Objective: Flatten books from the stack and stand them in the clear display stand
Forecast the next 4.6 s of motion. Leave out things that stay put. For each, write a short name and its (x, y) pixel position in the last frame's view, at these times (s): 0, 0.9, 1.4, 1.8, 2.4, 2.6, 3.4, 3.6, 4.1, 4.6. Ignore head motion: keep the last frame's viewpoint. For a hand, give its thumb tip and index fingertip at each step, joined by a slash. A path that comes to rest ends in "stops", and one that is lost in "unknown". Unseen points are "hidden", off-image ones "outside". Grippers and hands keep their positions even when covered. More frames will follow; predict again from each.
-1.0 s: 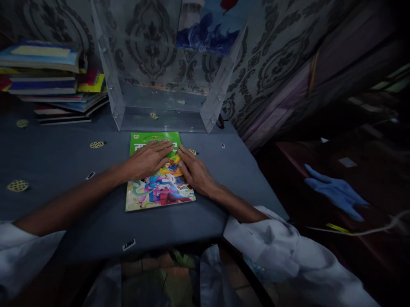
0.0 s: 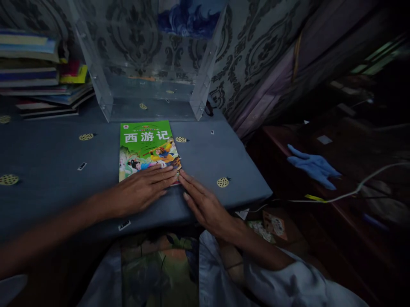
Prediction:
left hand: (164, 191)/(179, 179) (125, 206)/(149, 194) (127, 205)/(150, 194) (138, 189)/(154, 178) (150, 137)/(156, 131) (148, 137)/(155, 131) (142, 133)/(144, 126) stops
right hand: (185, 195)/(175, 173) (171, 204)/(157, 190) (178, 201)/(164, 186) (181, 200)/(166, 184) (168, 180)/(157, 168) (159, 148)/(151, 140) (159, 132)/(160, 122) (160, 133)/(161, 123) (161, 159)/(166, 139) (163, 176)/(167, 152)

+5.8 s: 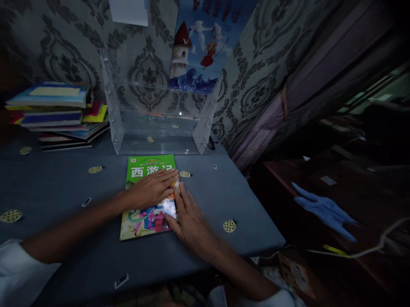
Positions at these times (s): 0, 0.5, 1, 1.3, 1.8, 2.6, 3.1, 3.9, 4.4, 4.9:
left hand: (173, 190)/(182, 179) (143, 176)/(143, 163) (140, 174)/(142, 162) (142, 176)/(142, 163) (143, 181)/(142, 165) (149, 171)/(154, 162) (168, 167)/(177, 160) (172, 183)/(181, 177) (175, 214)/(185, 204) (161, 244)/(182, 230)
right hand: (165, 216)/(172, 187) (146, 188)/(145, 171) (156, 173)/(162, 157) (159, 183)/(166, 162) (161, 190)/(166, 166) (160, 189)/(164, 169) (160, 189)/(164, 170) (173, 201)/(170, 183) (187, 234)/(180, 207) (189, 248)/(182, 220)

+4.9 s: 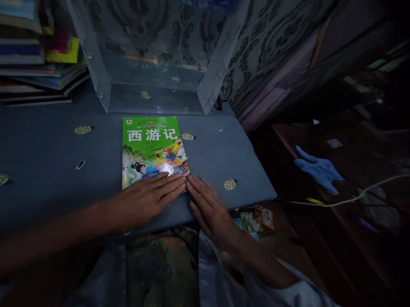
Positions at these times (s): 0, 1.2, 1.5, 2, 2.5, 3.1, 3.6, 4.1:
green illustrated book: (154, 153) (154, 153) (154, 153) (154, 153) (159, 158) (157, 130) (156, 157) (157, 158)
left hand: (166, 201)/(186, 189) (128, 209)/(140, 195) (128, 201)/(140, 190) (131, 158)/(131, 136) (141, 145)/(143, 136) (122, 140)/(140, 124) (126, 173)/(153, 164) (125, 172)/(154, 167)
right hand: (192, 204)/(188, 181) (124, 175)/(115, 168) (126, 145)/(119, 140) (167, 143)/(165, 130) (176, 143)/(181, 127) (183, 137)/(178, 126) (185, 164)/(164, 159) (130, 138)/(126, 123)

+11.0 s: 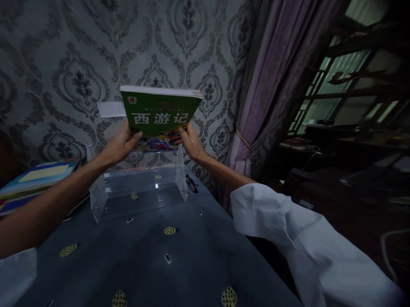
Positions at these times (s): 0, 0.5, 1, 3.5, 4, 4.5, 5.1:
green illustrated book: (160, 119) (161, 134) (161, 144) hidden (162, 141) stops
left hand: (144, 132)/(143, 118) (148, 140)/(147, 133) (144, 137)/(140, 135) unknown
right hand: (178, 125)/(175, 123) (177, 136)/(177, 138) (177, 132)/(179, 129) unknown

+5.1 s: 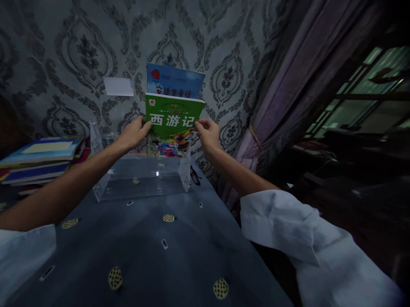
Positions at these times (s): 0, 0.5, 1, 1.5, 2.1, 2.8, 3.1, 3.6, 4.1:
blue book with cream text panel: (44, 148) (44, 148) (41, 150) (28, 154) (5, 263) (120, 248) (130, 240) (137, 236) (143, 232)
left hand: (151, 122)/(149, 126) (142, 132)/(142, 131) (72, 159)/(64, 144) (46, 164)/(54, 155) outside/(12, 278) (57, 295)/(95, 265) (99, 296)/(117, 254) (154, 254)/(154, 238) (158, 247)/(155, 241)
right hand: (195, 122)/(197, 123) (193, 134)/(195, 134) (145, 198)/(149, 198) (138, 218)/(141, 220) (138, 221)/(141, 221) (161, 210)/(158, 210) (163, 210)/(157, 209) (170, 219)/(163, 217) (174, 224)/(166, 224)

